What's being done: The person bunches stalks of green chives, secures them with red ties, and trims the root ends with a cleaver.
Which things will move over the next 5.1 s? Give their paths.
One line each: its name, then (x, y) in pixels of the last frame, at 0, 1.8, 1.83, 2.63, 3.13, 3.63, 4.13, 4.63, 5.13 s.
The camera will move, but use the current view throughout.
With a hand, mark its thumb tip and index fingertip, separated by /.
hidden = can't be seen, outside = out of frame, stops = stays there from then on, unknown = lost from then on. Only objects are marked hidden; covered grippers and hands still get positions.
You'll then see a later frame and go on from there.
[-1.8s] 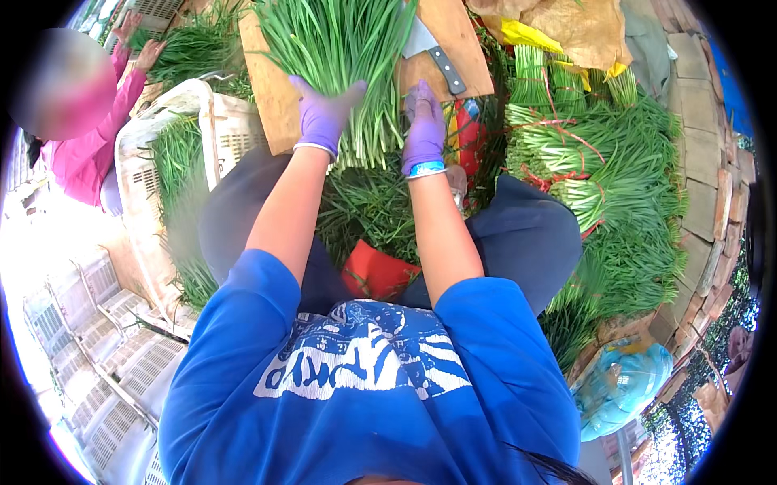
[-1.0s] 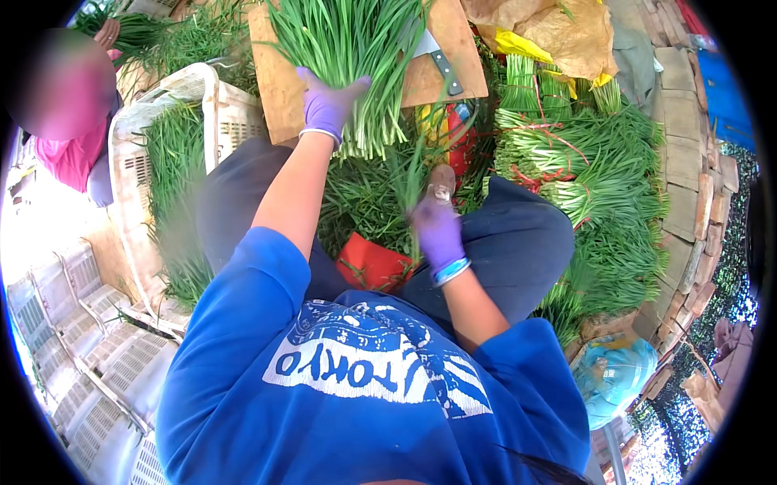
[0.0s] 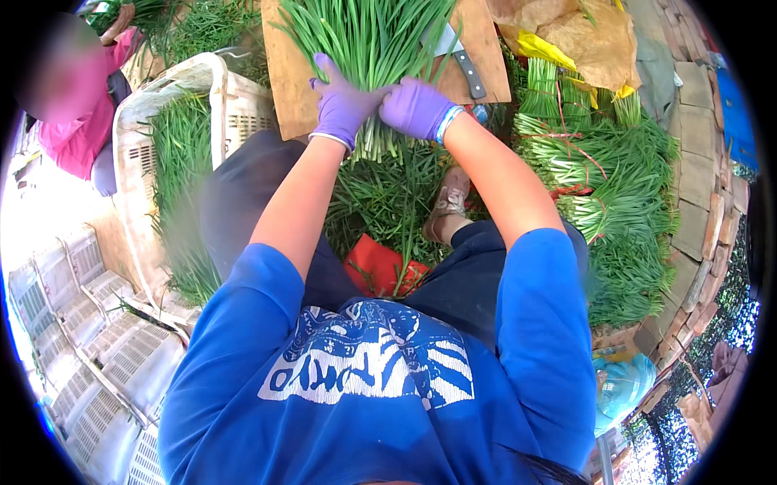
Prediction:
bunch of green chives: (368, 55) hidden hidden (376, 55) (378, 50) (377, 53) (381, 34) (370, 47) (370, 47)
short chive stem piece: hidden hidden hidden hidden hidden (404, 147) (435, 255) hidden hidden
right hand: (396, 111)/(402, 111) (402, 157)/(402, 169) (401, 159)/(402, 170) (391, 177)/(393, 178) (412, 142)/(406, 142) (408, 151)/(404, 150) (453, 305)/(439, 246) (611, 350)/(596, 341) (601, 345)/(582, 339)

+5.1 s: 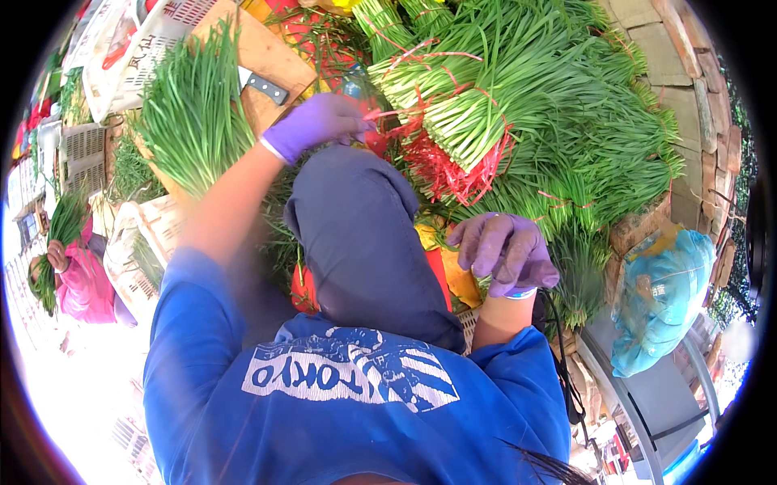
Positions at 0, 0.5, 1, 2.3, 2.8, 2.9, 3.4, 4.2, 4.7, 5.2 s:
bunch of green chives: (198, 119) (198, 119) (198, 119) (198, 119) (198, 119) (198, 119) (173, 143) (182, 140) stops
red plastic tie: (384, 114) (266, 297) (255, 224) (280, 126) (275, 93) (266, 90) (195, 172) (207, 161) stops
left hand: (363, 127)/(362, 133) (246, 303)/(255, 300) (210, 236)/(210, 240) (204, 181)/(206, 177) (200, 172)/(203, 173) (201, 177)/(204, 176) (203, 162)/(210, 163) (207, 162)/(210, 155) stops
right hand: (557, 283)/(509, 290) (288, 297)/(280, 271) (306, 211)/(308, 223) (285, 122)/(289, 114) (276, 85)/(282, 83) (268, 89)/(272, 87) (194, 162)/(200, 155) (206, 162)/(211, 159) (212, 167)/(191, 148) (210, 167)/(194, 160)

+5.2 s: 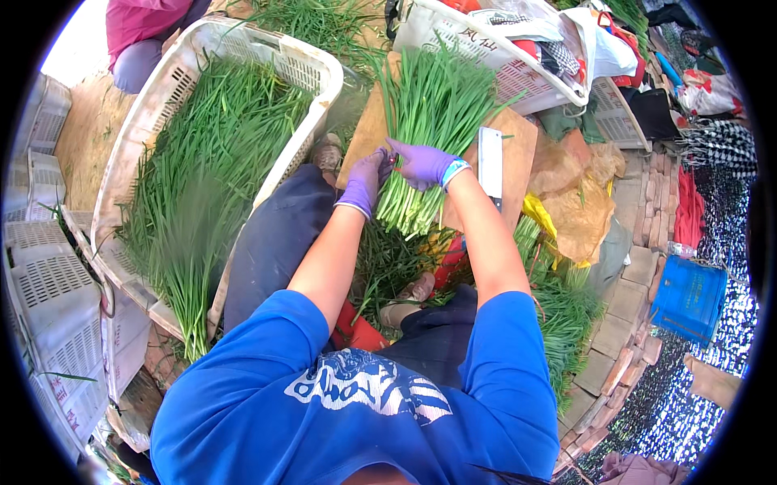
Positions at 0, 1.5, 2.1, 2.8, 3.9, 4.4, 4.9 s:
bunch of green chives: (431, 131) (428, 130) (431, 129) (431, 109) (444, 123) (387, 191) (503, 47)
left hand: (382, 150)/(392, 153) (386, 152)/(395, 154) (399, 153)/(396, 143) (421, 123)/(419, 116) (434, 188)/(429, 174) (391, 220)/(363, 198) (479, 139)/(441, 80)
right hand: (406, 174)/(392, 139) (405, 168)/(386, 130) (406, 157)/(400, 124) (390, 158)/(447, 156) (429, 161)/(422, 151) (396, 230)/(383, 229) (470, 161)/(491, 125)

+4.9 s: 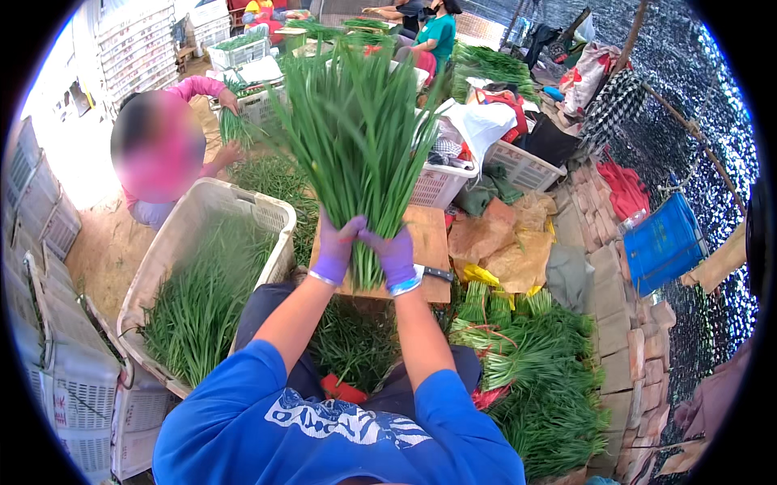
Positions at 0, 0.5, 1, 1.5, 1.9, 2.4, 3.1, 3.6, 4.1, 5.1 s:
bunch of green chives: (361, 164) (379, 206) (375, 197) (392, 246) (391, 244) (392, 252) (376, 240) (313, 238) (331, 228) (310, 246)
black-handled steel cleaver: (427, 272) (427, 272) (427, 272) (427, 272) (427, 272) (427, 272) (427, 272) (404, 278) (496, 266) (397, 251)
red plastic tie: hidden hidden hidden (362, 262) (355, 262) (364, 289) (356, 267) (328, 246) hidden hidden
left hand: (364, 219)/(339, 197) (373, 268)/(364, 237) (370, 264)/(359, 226) (352, 273)/(345, 230) (355, 282)/(348, 239) (358, 286)/(350, 254) (357, 273)/(352, 266) (332, 248)/(350, 253) (376, 265)/(400, 226) (378, 260)/(381, 248)
right hand: (362, 233)/(375, 212) (371, 270)/(375, 245) (368, 250)/(374, 230) (394, 301)/(386, 294) (356, 268)/(355, 268) (374, 302)/(365, 319) (413, 288)/(406, 291) (428, 284)/(427, 273) (481, 303)/(481, 304) (389, 279)/(390, 282)

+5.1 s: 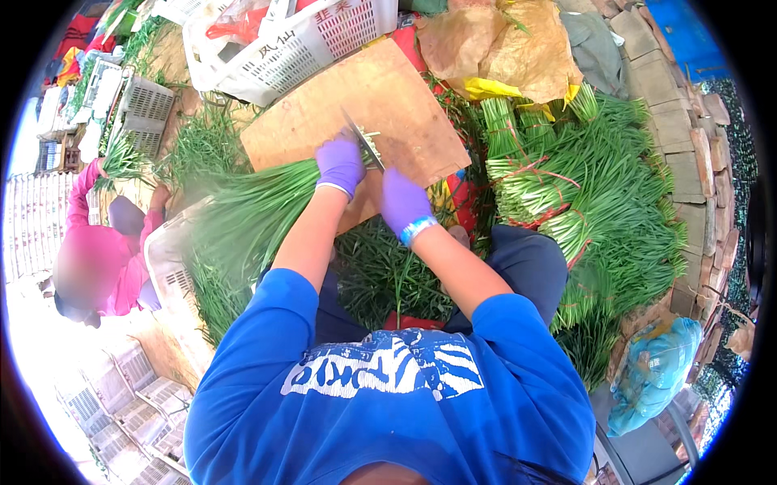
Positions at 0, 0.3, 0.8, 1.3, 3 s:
bunch of green chives: (273, 204) (272, 202) (259, 195) (259, 189) (449, 372)
black-handled steel cleaver: (364, 143) (363, 145) (356, 121) (375, 134) (374, 128)
left hand: (355, 153)/(348, 136) (356, 151)/(351, 146) (357, 157)/(345, 136) (358, 165)/(344, 133) (472, 380)/(511, 345)
right hand: (379, 176)/(384, 174) (373, 168)/(377, 169) (370, 156)/(371, 156) (376, 170)/(378, 170) (526, 418)/(565, 385)

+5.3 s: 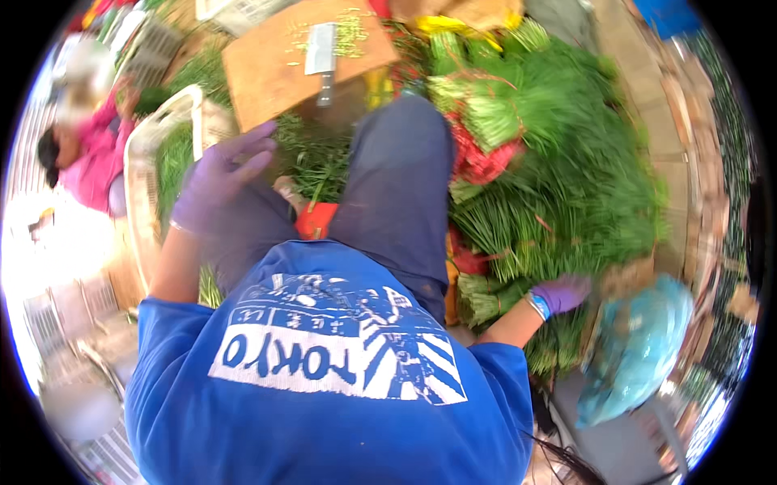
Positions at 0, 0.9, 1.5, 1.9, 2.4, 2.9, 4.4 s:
black-handled steel cleaver: (322, 56) (340, 64) (346, 29) (338, 119) (357, 73) (371, 15) hidden
chopped chive root ends: (346, 34) (346, 34) (331, 58) (307, 148) hidden hidden hidden
left hand: (265, 159)/(270, 126) (206, 211)/(201, 191) (208, 216)/(198, 198) (210, 214)/(199, 196) (211, 218)/(196, 198) (206, 209)/(192, 192) (220, 321)/(177, 297)
right hand: (585, 277)/(595, 272) (351, 91)/(357, 69) (342, 35)/(348, 33) (344, 110)/(334, 119) (382, 73)/(385, 69) (383, 32)/(374, 16) (241, 86)/(238, 87)

